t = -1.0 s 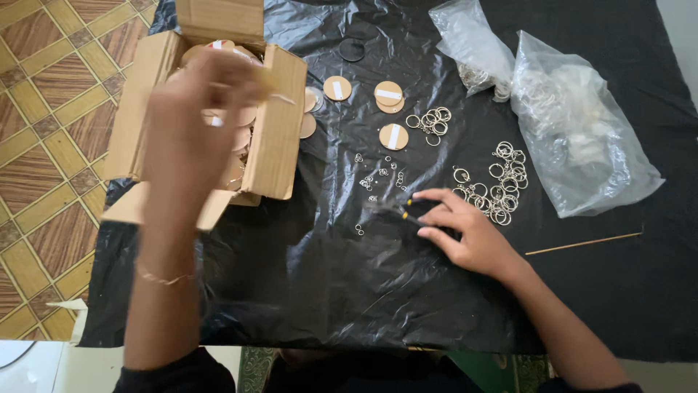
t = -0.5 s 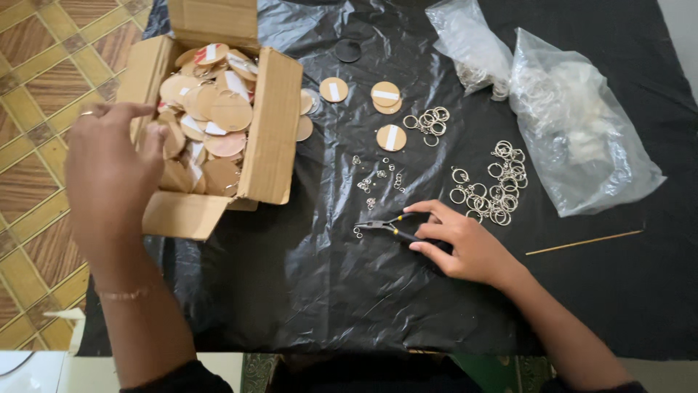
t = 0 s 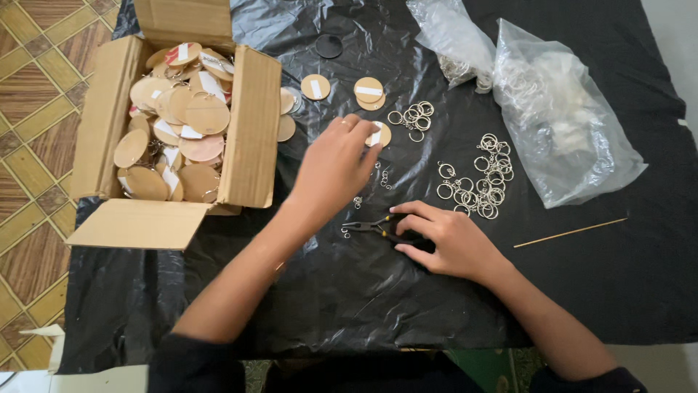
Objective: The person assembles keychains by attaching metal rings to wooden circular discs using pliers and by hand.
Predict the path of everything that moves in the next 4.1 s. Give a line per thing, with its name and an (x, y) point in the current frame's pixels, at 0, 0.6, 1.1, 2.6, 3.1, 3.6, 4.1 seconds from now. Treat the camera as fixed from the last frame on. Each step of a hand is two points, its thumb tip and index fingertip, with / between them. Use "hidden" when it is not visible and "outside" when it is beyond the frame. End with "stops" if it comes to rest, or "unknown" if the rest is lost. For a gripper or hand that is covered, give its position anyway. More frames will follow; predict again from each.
wooden disc with white strip: (377, 134) (373, 129) (350, 126) (367, 152) (367, 155) (368, 156) (368, 161)
left hand: (379, 150)/(375, 135) (374, 139)/(370, 121) (351, 131)/(350, 119) (374, 148)/(378, 131) (374, 150)/(379, 136) (376, 153)/(373, 144) (377, 154)/(377, 152)
right hand: (398, 246)/(403, 237) (396, 247)/(401, 236) (386, 161)/(383, 155) (383, 141)/(380, 129) (384, 148)/(380, 137) (382, 148)/(382, 138) (380, 142)/(379, 147)

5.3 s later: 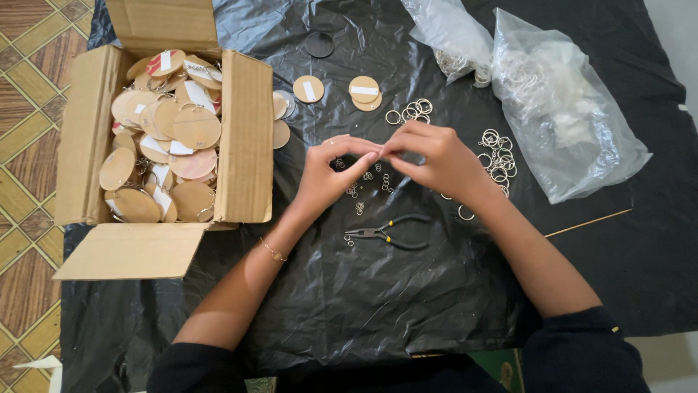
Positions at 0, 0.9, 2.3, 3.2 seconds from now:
metal key ring with chain: hidden hidden (422, 150) (389, 143)
right hand: (390, 157)/(386, 154) (383, 158)/(381, 152) (420, 148)/(416, 142) (390, 139)/(391, 131)

